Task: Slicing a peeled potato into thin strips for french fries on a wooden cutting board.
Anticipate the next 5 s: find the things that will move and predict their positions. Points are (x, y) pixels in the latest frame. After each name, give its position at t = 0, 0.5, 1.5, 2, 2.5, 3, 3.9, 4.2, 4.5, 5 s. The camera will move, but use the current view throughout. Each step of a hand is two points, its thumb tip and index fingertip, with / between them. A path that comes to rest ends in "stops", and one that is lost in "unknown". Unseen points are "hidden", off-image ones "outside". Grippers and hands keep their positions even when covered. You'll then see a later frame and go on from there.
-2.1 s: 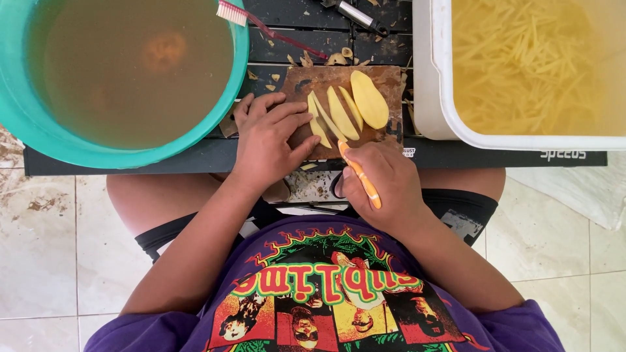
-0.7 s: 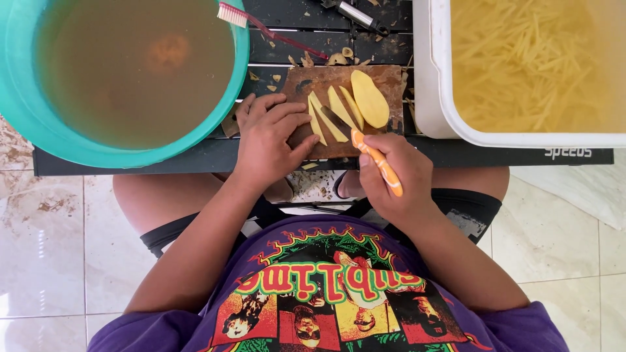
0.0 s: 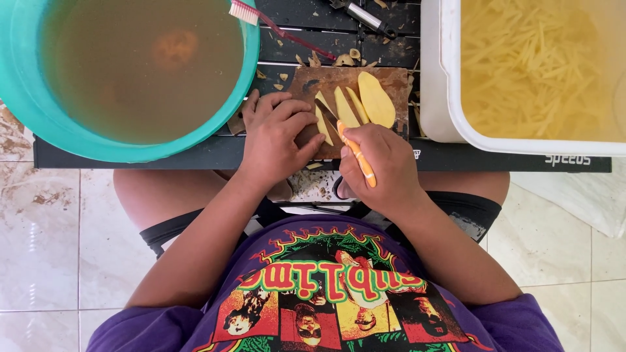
orange-handled knife: (344, 133) (347, 153) (370, 177) (368, 170) (357, 156) (374, 147) (381, 149) (358, 152) (365, 150) (367, 151)
left hand: (321, 131)/(314, 121) (324, 132)/(317, 121) (321, 136)/(319, 122) (323, 137)/(323, 116) (322, 134)/(315, 118) (317, 130)/(324, 116) (310, 132)/(299, 119) (318, 137)/(306, 122) (316, 125)/(305, 131) (309, 117)/(303, 111)
right hand: (344, 149)/(345, 135) (346, 173)/(346, 160) (372, 194)/(372, 179) (372, 187)/(372, 170) (357, 180)/(358, 161) (383, 183)/(387, 159) (389, 184)/(394, 161) (365, 185)/(368, 162) (370, 184)/(373, 160) (373, 185)/(376, 161)

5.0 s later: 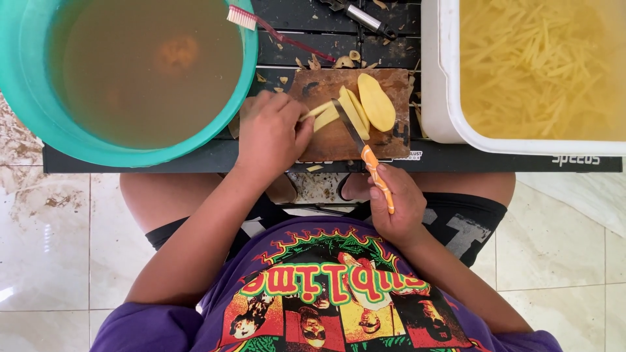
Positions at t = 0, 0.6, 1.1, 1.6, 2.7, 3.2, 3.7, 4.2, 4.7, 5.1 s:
orange-handled knife: (367, 154) (351, 159) (352, 158) (350, 160) (367, 159) (365, 158) (363, 153) stops
peeled potato slice strips: (322, 115) (320, 118) (323, 116) (323, 115) (323, 108) (333, 101) (328, 103) stops
left hand: (309, 120)/(303, 115) (314, 136)/(311, 110) (316, 136)/(322, 114) (316, 134)/(320, 116) (324, 120)/(314, 94) (332, 110)/(328, 105) (315, 99)/(318, 93) (313, 106)/(314, 92) (326, 120)/(325, 94) (328, 117)/(328, 83)
right hand: (373, 188)/(376, 164) (361, 192)/(361, 169) (363, 190)/(362, 169) (361, 191)/(359, 170) (386, 187)/(387, 169) (374, 185)/(385, 163) (374, 180)/(383, 160) stops

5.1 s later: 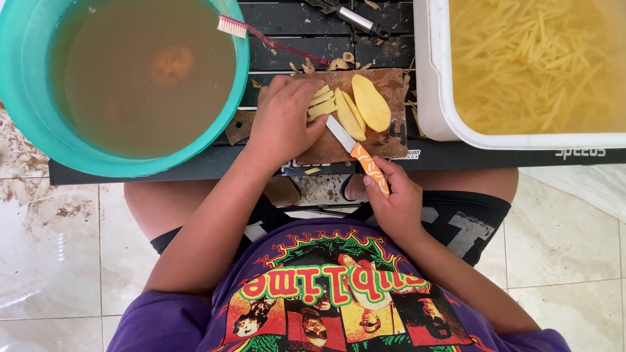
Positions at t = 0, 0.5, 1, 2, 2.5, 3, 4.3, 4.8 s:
orange-handled knife: (358, 153) (358, 152) (357, 152) (438, 114) (427, 133) (419, 139) (374, 138) (339, 117)
peeled potato slice strips: (321, 103) (323, 114) (324, 115) outside hidden hidden hidden hidden
half-moon potato slice: (348, 116) (348, 116) (348, 116) (348, 116) (349, 121) (348, 121) (325, 128) (326, 128)
thin potato sliver: (355, 110) (355, 110) (355, 110) (355, 110) (355, 110) (357, 116) (339, 121) (339, 121)
left hand: (323, 119)/(321, 85) (326, 127)/(323, 107) (327, 130)/(319, 106) (322, 136)/(314, 103) (336, 125)/(347, 102) (341, 127)/(345, 96) (326, 143)/(320, 127) (325, 141)/(319, 126)
right hand: (369, 176)/(378, 156) (369, 176)/(377, 156) (360, 174)/(369, 151) (439, 149)/(436, 130) (428, 169)/(440, 144) (420, 172)/(434, 149) (376, 155)/(381, 136) (343, 129)/(342, 114)

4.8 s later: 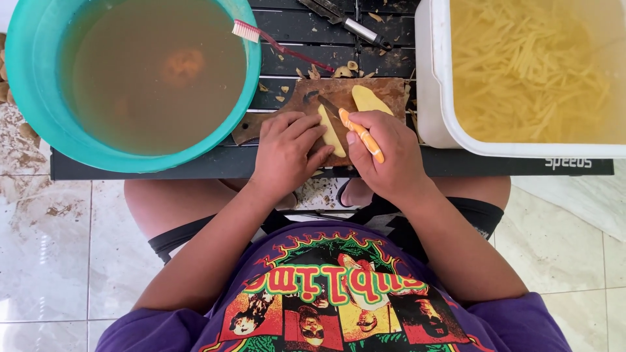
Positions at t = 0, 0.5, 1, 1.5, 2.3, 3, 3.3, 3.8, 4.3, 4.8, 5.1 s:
orange-handled knife: (348, 120) (346, 126) (347, 135) (363, 160) (368, 144) (344, 130) (344, 130) (347, 140) (367, 186) (390, 178) (377, 169)
right hand: (351, 132)/(351, 117) (349, 139)/(347, 128) (351, 150)/(350, 138) (371, 178)/(366, 165) (375, 160)/(373, 144) (345, 147)/(346, 134) (346, 148)/(347, 133) (348, 159)/(349, 146) (372, 211)/(369, 197) (397, 198)/(395, 181) (385, 188)/(383, 170)

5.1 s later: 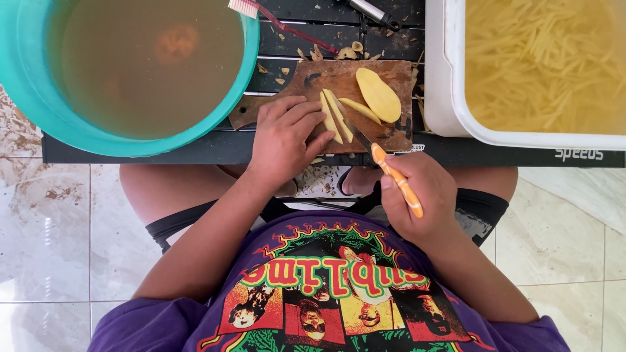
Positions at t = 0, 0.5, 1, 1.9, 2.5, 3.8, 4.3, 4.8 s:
orange-handled knife: (380, 157) (346, 117) (349, 128) (384, 175) (377, 147) (363, 163) (374, 164) (390, 157)
left hand: (331, 129)/(324, 118) (329, 131)/(323, 119) (329, 130)/(322, 121) (329, 129)/(323, 120) (329, 130)/(322, 120) (326, 127)/(321, 124) (319, 128)/(323, 117) (316, 131)/(330, 115)
right hand: (388, 177)/(387, 158) (351, 136)/(351, 121) (351, 146)/(352, 134) (394, 189)/(392, 177) (386, 169)/(385, 150) (366, 183)/(368, 173) (383, 185)/(382, 168) (404, 178)/(407, 163)

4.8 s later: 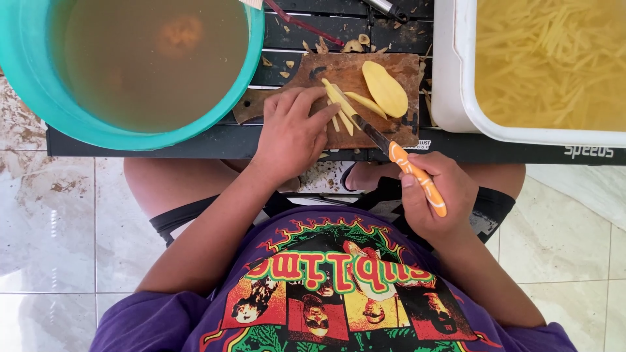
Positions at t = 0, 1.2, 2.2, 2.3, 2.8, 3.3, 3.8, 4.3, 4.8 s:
orange-handled knife: (396, 153) (383, 152) (383, 156) (379, 156) (353, 149) (348, 150) (382, 144) (409, 147) (398, 162)
half-moon potato slice: (339, 110) (325, 100) (329, 105) (322, 109) (320, 106) (318, 107) (322, 104) (325, 114) (325, 115)
left hand: (321, 126)/(335, 110) (311, 115)/(308, 106) (323, 130)/(327, 121) (311, 125)/(311, 111) (306, 116)/(303, 105) (306, 117)/(303, 108) (309, 106)/(310, 103) (320, 116)/(319, 108) (321, 116)/(317, 106)
right hand: (410, 175)/(414, 159) (390, 176)/(391, 158) (389, 183)/(391, 164) (385, 184)/(386, 165) (361, 176)/(359, 158) (353, 179)/(351, 160) (389, 175)/(395, 154) (413, 177)/(423, 159) (410, 183)/(419, 169)

